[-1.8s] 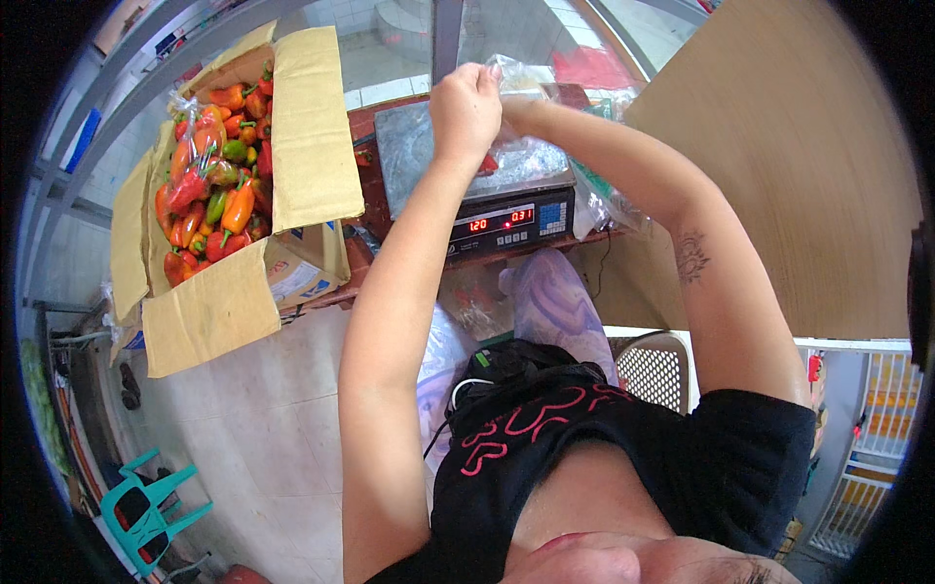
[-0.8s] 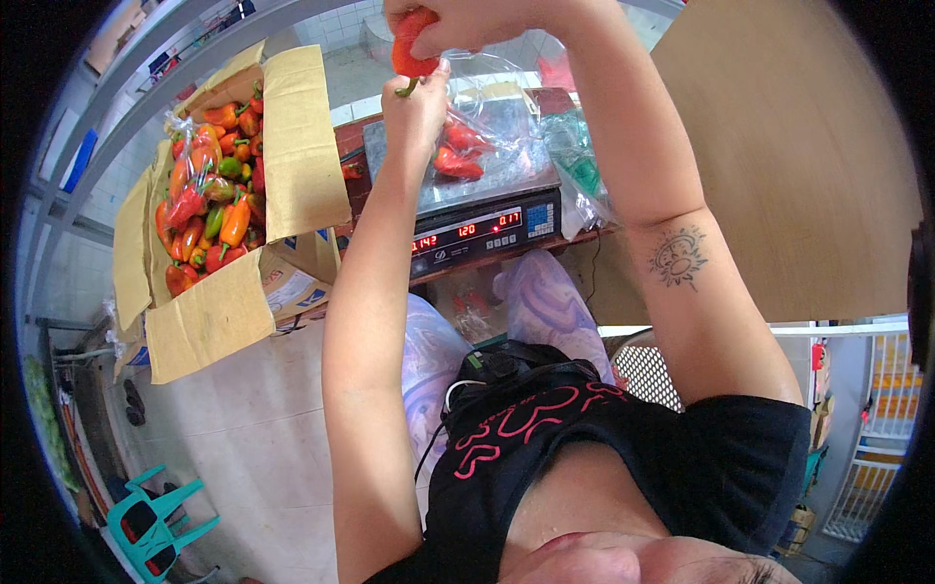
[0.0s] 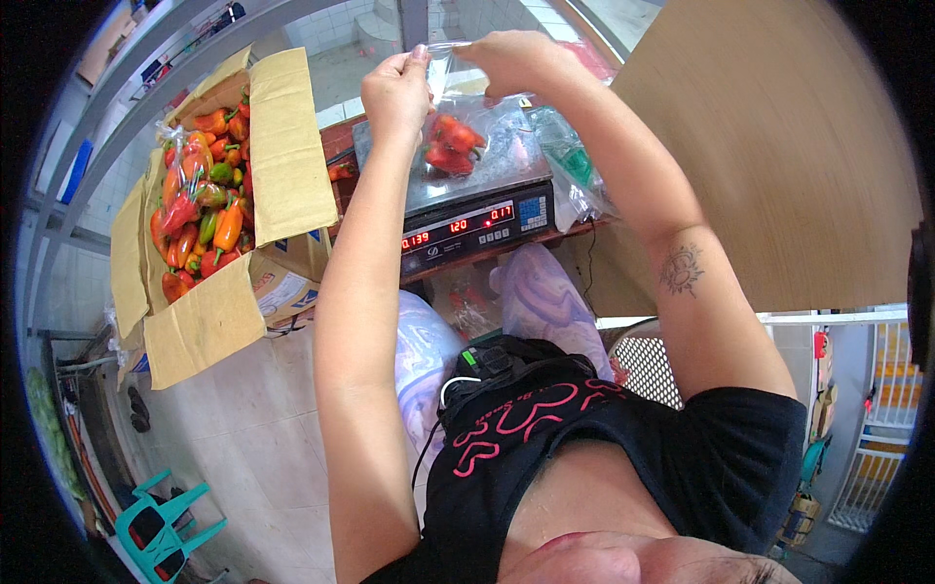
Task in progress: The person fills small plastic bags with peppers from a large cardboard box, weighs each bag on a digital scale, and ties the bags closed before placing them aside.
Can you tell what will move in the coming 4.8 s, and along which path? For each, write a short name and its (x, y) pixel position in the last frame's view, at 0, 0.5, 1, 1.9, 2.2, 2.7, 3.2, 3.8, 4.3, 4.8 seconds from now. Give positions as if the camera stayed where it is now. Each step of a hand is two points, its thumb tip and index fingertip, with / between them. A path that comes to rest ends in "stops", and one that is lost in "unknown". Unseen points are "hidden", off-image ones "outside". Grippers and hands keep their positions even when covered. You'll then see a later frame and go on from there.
clear plastic bag of red peppers: (454, 128) (457, 138) (469, 146) (468, 167) (466, 237) (510, 235) (706, 105) (620, 180) (623, 188) (624, 211)
left hand: (424, 47)/(434, 59) (427, 59)/(417, 75) (441, 72)/(437, 90) (490, 144)/(483, 133) (472, 198)/(488, 203) (558, 179)/(547, 188) (699, 205)/(687, 197) (634, 113)/(633, 114) (617, 139)/(624, 131) (620, 176)/(619, 169)
right hand: (489, 89)/(466, 58) (538, 99)/(525, 66) (507, 180)/(494, 103) (404, 80)/(405, 78) (540, 76)/outside (609, 190)/(607, 209) (694, 210)/(683, 238) (633, 146)/(638, 127) (625, 160)/(632, 140) (625, 184)/(637, 172)

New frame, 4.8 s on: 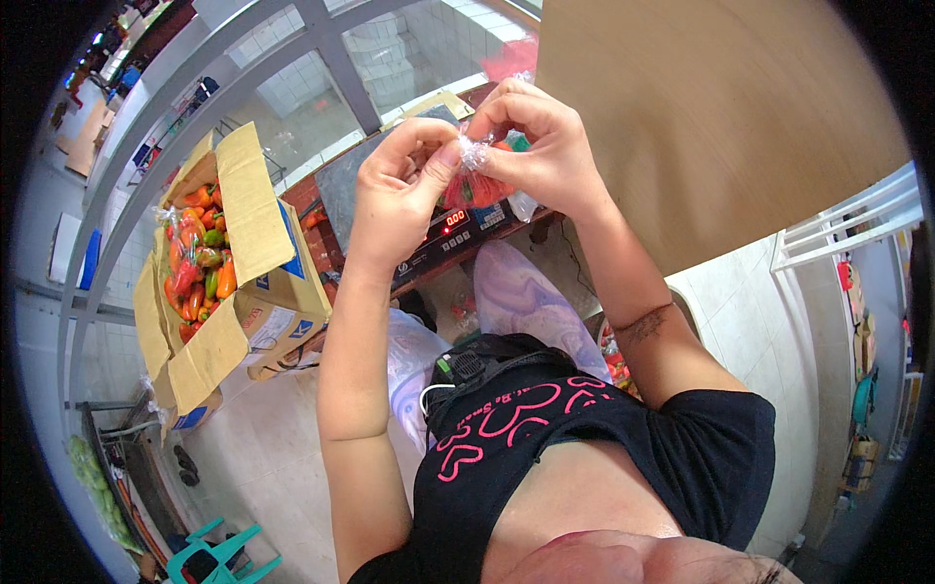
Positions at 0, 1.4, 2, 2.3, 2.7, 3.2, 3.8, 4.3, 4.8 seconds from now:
clear plastic bag of red peppers: (479, 178) (509, 233) (578, 284) (640, 368) hidden hidden hidden hidden hidden
clear plastic bag for mixed peppers: hidden hidden hidden hidden hidden (538, 128) (541, 145) (446, 139) (427, 163)
left hand: (459, 149)/(459, 144) (493, 184)/(488, 187) (563, 240)/(568, 242) (560, 267)/(559, 263) (544, 271)/(543, 271) (538, 259)/(538, 259) (525, 176)/(484, 112) (352, 205)/(355, 201) (309, 222)/(329, 229)
right hand: (474, 154)/(482, 139) (507, 193)/(506, 185) (585, 277)/(585, 267) (648, 354)/(651, 353) (566, 216)/(576, 214) (548, 132)/(554, 143) (527, 140)/(522, 139) (536, 9)/(544, 23) (537, 40)/(539, 47)

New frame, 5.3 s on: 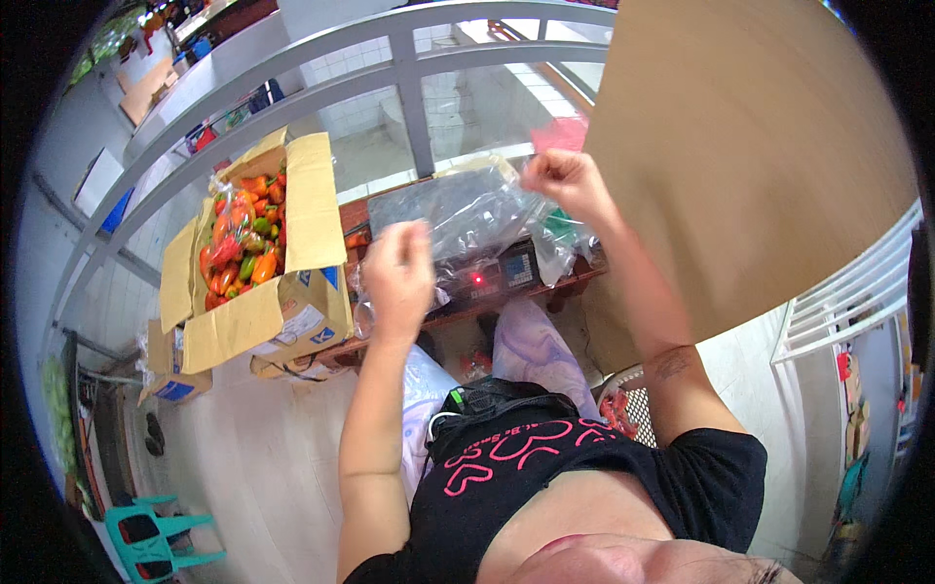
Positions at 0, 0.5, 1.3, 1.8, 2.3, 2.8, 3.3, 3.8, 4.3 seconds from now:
clear plastic bag for mixed peppers: (465, 226) (408, 259) (417, 275) (432, 292) (427, 303) (354, 303) (349, 361) (243, 354) (342, 274)
left hand: (418, 228)/(412, 231) (381, 227)/(399, 225) (366, 244)/(382, 237) (380, 263)/(376, 274) (413, 292)/(403, 322) (336, 336)/(330, 356) (326, 345)/(324, 350) (190, 306)/(195, 305) (320, 197)/(325, 204)
right hand: (530, 178)/(538, 185) (450, 294)/(432, 274) (418, 258)/(395, 234) (394, 233)/(394, 212) (440, 268)/(416, 253) (413, 286)/(366, 273) (269, 295)/(261, 286) (277, 296)/(267, 286) (318, 119)/(318, 111)

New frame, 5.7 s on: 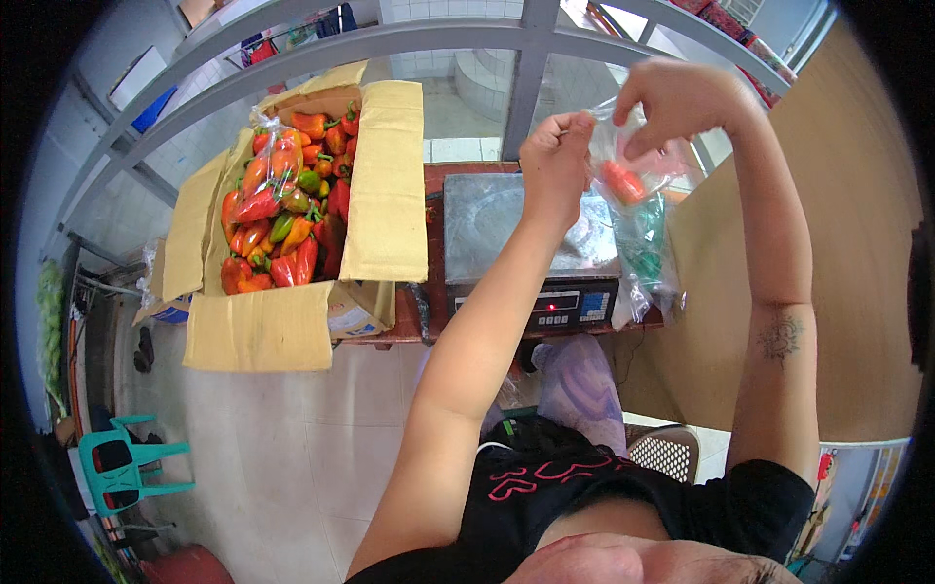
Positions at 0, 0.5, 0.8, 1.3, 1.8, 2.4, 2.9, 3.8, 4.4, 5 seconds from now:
clear plastic bag for mixed peppers: (631, 164) (591, 185) (523, 226) (516, 224) (548, 218) (566, 193) (570, 204) (536, 241) (520, 251) (548, 401)
pair of green and orange peppers: (622, 181) (554, 220) (528, 234) (515, 226) (540, 237) (565, 236) (564, 229) (562, 249) (547, 316) (527, 385)
handful of red peppers: hidden hidden hidden hidden (485, 41) (576, 181) (569, 212) (549, 233) (518, 303) (482, 379)
left hand: (585, 118)/(595, 124) (584, 166)/(585, 169) (565, 169)/(567, 170) (558, 173)/(561, 179) (534, 152)/(541, 158) (551, 103)/(546, 116) (542, 119)/(532, 129) (498, 151)/(473, 171) (493, 205)/(476, 174) (568, 340)/(579, 346)
right hand: (636, 150)/(645, 127) (487, 223)/(481, 220) (462, 165)/(465, 165) (331, 241)/(328, 240) (457, 70)/(452, 40) (588, 188)/(590, 154) (592, 166)/(587, 134) (616, 187)/(606, 151) (507, 234)/(498, 228) (652, 288)/(687, 222)

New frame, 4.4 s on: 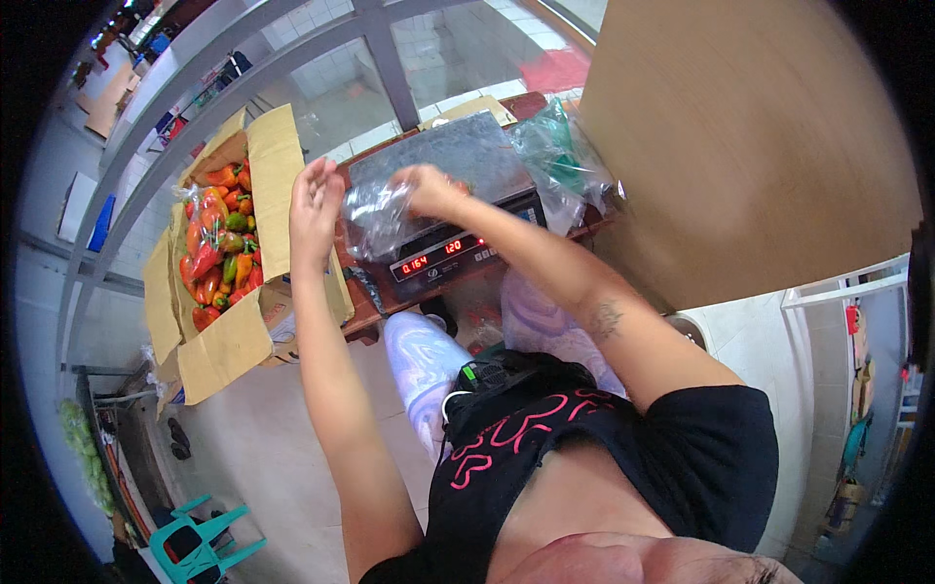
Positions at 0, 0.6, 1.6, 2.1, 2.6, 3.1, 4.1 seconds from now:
clear plastic bag for mixed peppers: (409, 204) (450, 320) (634, 408) (481, 201) (594, 465) (549, 316) (661, 317)
pair of green and orange peppers: (454, 250) (466, 320) (653, 397) (478, 166) (584, 439) (516, 294) hidden
handful of red peppers: (422, 249) (420, 329) hidden hidden hidden hidden hidden
left hand: (347, 177)/(336, 160) (457, 260)/(476, 262) (587, 302)/(579, 290) (496, 229)/(496, 229) (564, 437)/(549, 420) (492, 246)/(500, 240) (646, 295)/(650, 289)
right hand: (400, 195)/(391, 194) (449, 172)/(397, 101) (561, 276)/(557, 303) (532, 228)/(526, 237) (513, 351)/(508, 358) (534, 268)/(530, 250) (655, 291)/(666, 287)

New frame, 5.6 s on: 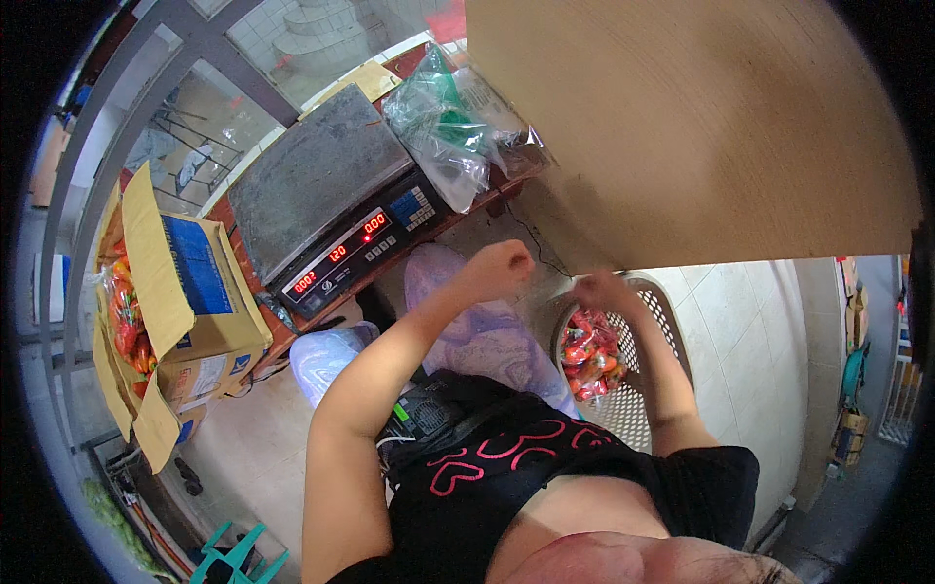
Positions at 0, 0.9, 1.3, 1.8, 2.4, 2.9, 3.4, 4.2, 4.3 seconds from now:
empty clear plastic bag: hidden (457, 226) (373, 258) (334, 236) (316, 238) (328, 238) (296, 285) (262, 306) (275, 301)
left hand: (531, 267)/(526, 269) (446, 215)/(430, 188) (337, 305)/(321, 303) (249, 282)/(274, 294) (218, 294)/(250, 309) (226, 293)/(245, 302) (243, 261)/(280, 214) (215, 278)/(238, 262) (197, 288)/(232, 276)
right hand: (568, 298)/(572, 294) (414, 182)/(404, 178) (340, 41)/(363, 50) (447, 15)/(457, 35) (432, 87)/(441, 91) (421, 104)/(426, 115) (285, 278)/(287, 252) (236, 306)/(222, 261) (265, 299)/(279, 270)

